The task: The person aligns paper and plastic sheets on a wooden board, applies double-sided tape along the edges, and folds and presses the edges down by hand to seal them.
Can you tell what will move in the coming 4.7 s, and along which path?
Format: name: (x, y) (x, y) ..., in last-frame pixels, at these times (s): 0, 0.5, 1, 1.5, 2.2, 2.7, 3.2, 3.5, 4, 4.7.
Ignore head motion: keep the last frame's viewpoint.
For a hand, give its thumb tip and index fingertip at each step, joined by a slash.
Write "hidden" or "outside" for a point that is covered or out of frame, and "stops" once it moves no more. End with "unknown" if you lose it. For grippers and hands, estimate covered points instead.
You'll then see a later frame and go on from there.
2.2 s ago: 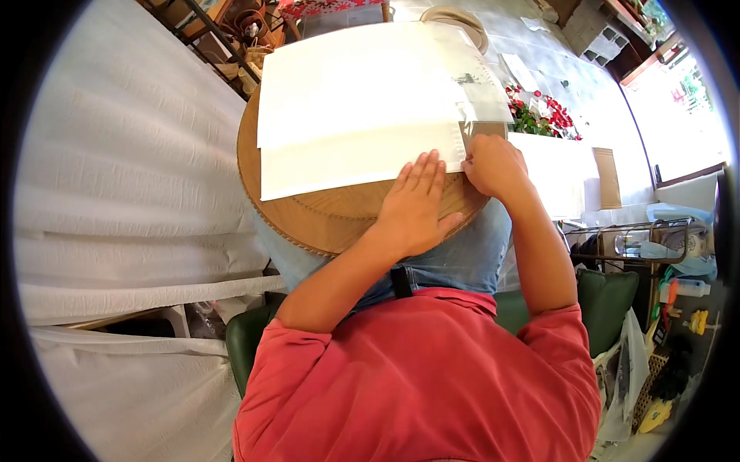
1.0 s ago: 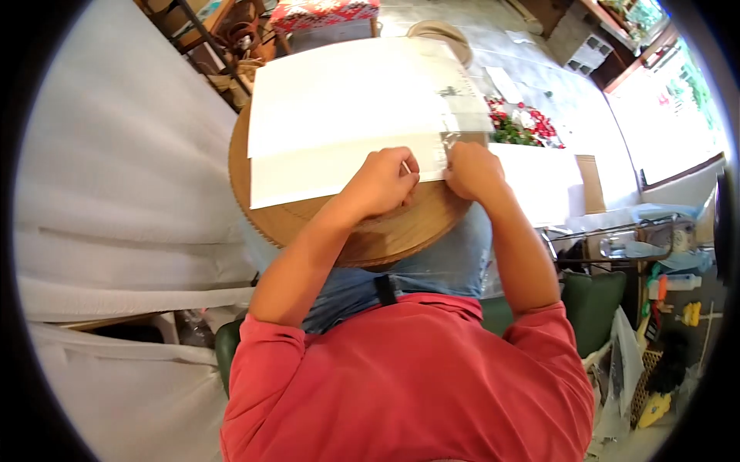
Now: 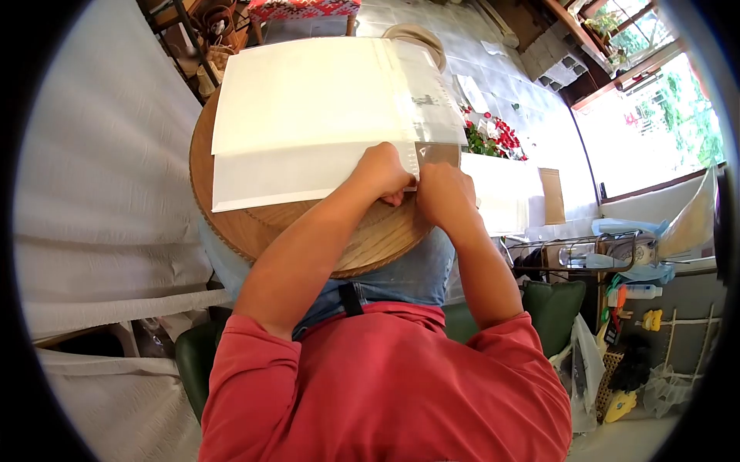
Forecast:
white paper sheet with clear plastic edge: (314, 129) (314, 129) (323, 134) (368, 158) (496, 186) (485, 198) (480, 197) (492, 197) stops
white paper sheet with clear plastic edge: hidden hidden hidden (315, 95) (315, 95) (315, 95) (315, 95) (315, 95) (330, 88) (334, 85)
roll of double-sided tape: hidden (447, 253) (422, 274) (422, 274) (422, 274) (422, 274) (422, 274) (422, 274) (419, 273) (430, 275)
left hand: (415, 181)/(399, 187) (413, 177)/(397, 183) (433, 210)/(424, 180) (431, 226)/(433, 192) (431, 208)/(432, 177) (428, 209)/(429, 181) (430, 212)/(432, 185) (414, 194)/(417, 169) (335, 136)/(336, 110) (332, 113)/(327, 112)
right hand: (430, 189)/(431, 189) (427, 268)/(427, 239) (452, 212)/(452, 214) (515, 193)/(513, 197) (537, 214)/(543, 212) (515, 228)/(515, 231) (517, 222)/(521, 229) (490, 204)/(503, 203) (436, 260)/(442, 250) (415, 280)/(417, 272)

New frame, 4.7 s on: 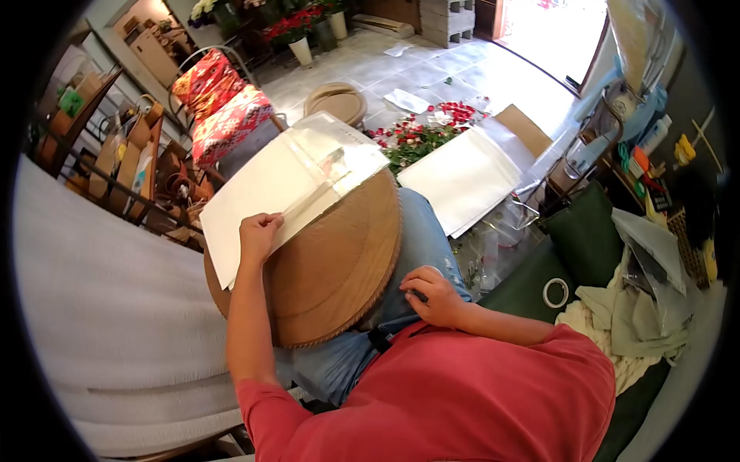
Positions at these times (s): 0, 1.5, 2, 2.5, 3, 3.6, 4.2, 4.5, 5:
white paper sheet with clear plastic edge: (280, 188) (282, 196) (283, 221) (289, 232) stops
roll of double-sided tape: (425, 284) (421, 291) (421, 291) (420, 283) (411, 288) (373, 291) (377, 294) (373, 290) (382, 256)
left hand: (278, 217)/(276, 218) (279, 227)/(277, 222) (300, 268)/(299, 265) (320, 276)/(318, 263) (346, 297)/(335, 276) (373, 313)/(369, 303) (361, 309)/(362, 310) (356, 308)/(355, 310) (299, 306)/(298, 309)
right hand: (409, 296)/(405, 290) (302, 266)/(296, 231) (308, 260)/(299, 244) (419, 306)/(420, 295) (422, 299)/(422, 294) (383, 314)/(376, 302) (380, 299)/(368, 286) (371, 295)/(364, 287) (379, 259)/(373, 254)

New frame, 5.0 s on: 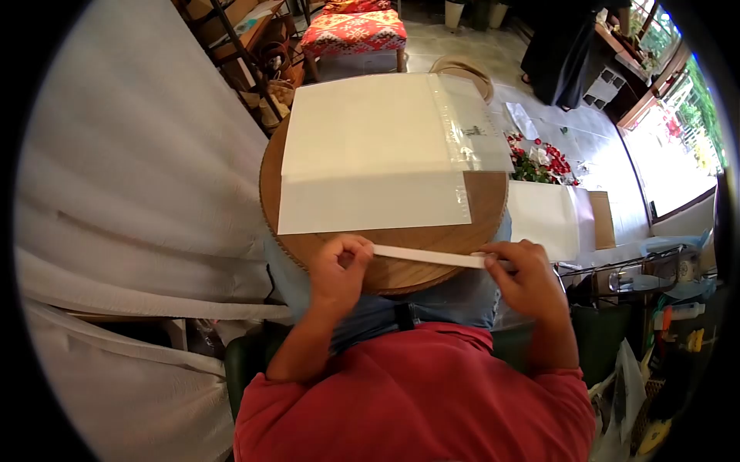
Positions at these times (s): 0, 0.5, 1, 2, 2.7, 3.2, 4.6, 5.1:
roll of double-sided tape: (497, 260) (519, 220) (500, 221) (495, 216) (504, 236) stops
left hand: (369, 248)/(366, 251) (321, 219)/(315, 224) (287, 220)/(283, 227) (282, 226)/(279, 233) stops
right hand: (491, 260)/(486, 251) (510, 218)/(507, 213) (495, 212)/(495, 210) (482, 215)/(493, 216) (476, 217)/(492, 218) stops

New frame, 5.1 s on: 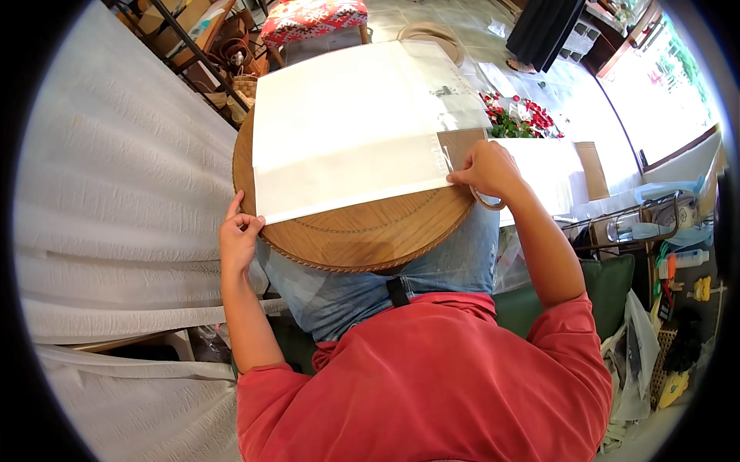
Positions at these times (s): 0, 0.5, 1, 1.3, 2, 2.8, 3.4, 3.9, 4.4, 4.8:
white paper sheet with clear plastic edge: (349, 139) (349, 139) (349, 139) (349, 139) (349, 139) (349, 139) (349, 139) (349, 139) (432, 149) (441, 143)
roll of double-sided tape: (489, 194) (489, 195) (489, 195) (485, 196) (479, 230) (471, 268) stops
left hand: (261, 218)/(260, 225) (262, 218)/(260, 225) (241, 215)/(237, 214) (410, 185)/(408, 181) (443, 176)/(432, 176) (445, 220)/(434, 174) (307, 238)/(276, 209) (294, 234)/(271, 209) (389, 248)/(385, 210) (408, 244)/(409, 205)
right hand: (455, 181)/(471, 176) (453, 179)/(470, 175) (453, 180)/(470, 175) (454, 182)/(470, 176) (459, 186)/(466, 190) (469, 266)/(476, 244) (463, 231)/(450, 182) (486, 165)/(486, 169) (496, 172)/(494, 173) (495, 150)/(494, 163)

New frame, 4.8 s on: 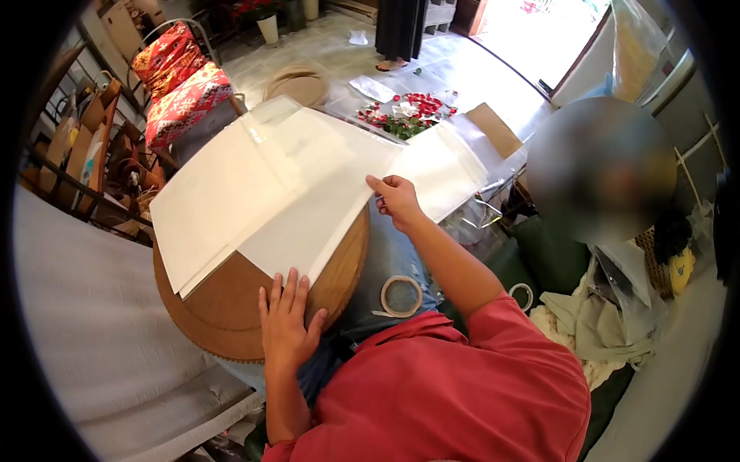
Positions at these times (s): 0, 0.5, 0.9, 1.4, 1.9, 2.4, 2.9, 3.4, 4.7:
white paper sheet with clear plastic edge: (321, 194) (412, 171) (435, 169) (429, 163) (421, 177) (422, 177) (433, 169) stops
left hand: (321, 311)/(304, 278) (319, 312)/(294, 277) (322, 310)/(298, 278) (320, 310)/(298, 278) (319, 309)/(297, 280) (318, 311)/(297, 281) (320, 309)/(296, 281) (313, 315)/(292, 292) (310, 314)/(291, 295)
right hand: (370, 179)/(376, 190) (474, 161)/(483, 162) (485, 142)/(484, 133) (476, 177)/(476, 177) (460, 193)/(462, 192) (459, 182)/(471, 183) (330, 178)/(309, 125) (260, 224)/(247, 204) (249, 207)/(253, 199)

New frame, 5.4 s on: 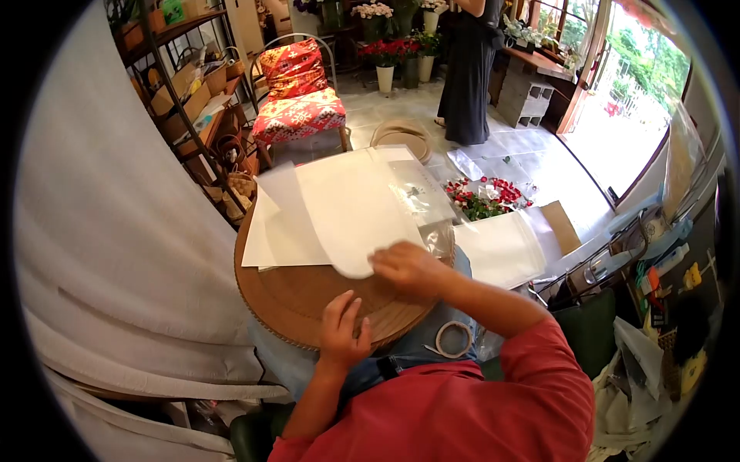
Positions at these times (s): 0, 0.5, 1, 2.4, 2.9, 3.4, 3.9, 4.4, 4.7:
white paper sheet with clear plastic edge: (353, 208) (338, 250) (345, 238) (331, 253) (335, 240) stops
roll of double-sided tape: (453, 340) (453, 340) (453, 340) (453, 340) (453, 340) (455, 341) (450, 338) (433, 333) (426, 333)
left hand: (369, 320)/(361, 299) (379, 316)/(364, 285) (376, 309)/(363, 274) (355, 324)/(339, 294) (375, 302)/(353, 271) (384, 309)/(372, 277) (430, 354)/(430, 338) (409, 342)/(410, 335) (400, 339)/(402, 332)
right hand: (387, 275)/(378, 266) (399, 298)/(395, 292) (447, 273)/(449, 259) (441, 215)/(463, 202) (443, 313)/(450, 309) (441, 361)/(450, 352) (440, 361)/(449, 353) (426, 353)/(438, 347) (417, 351)/(424, 343)

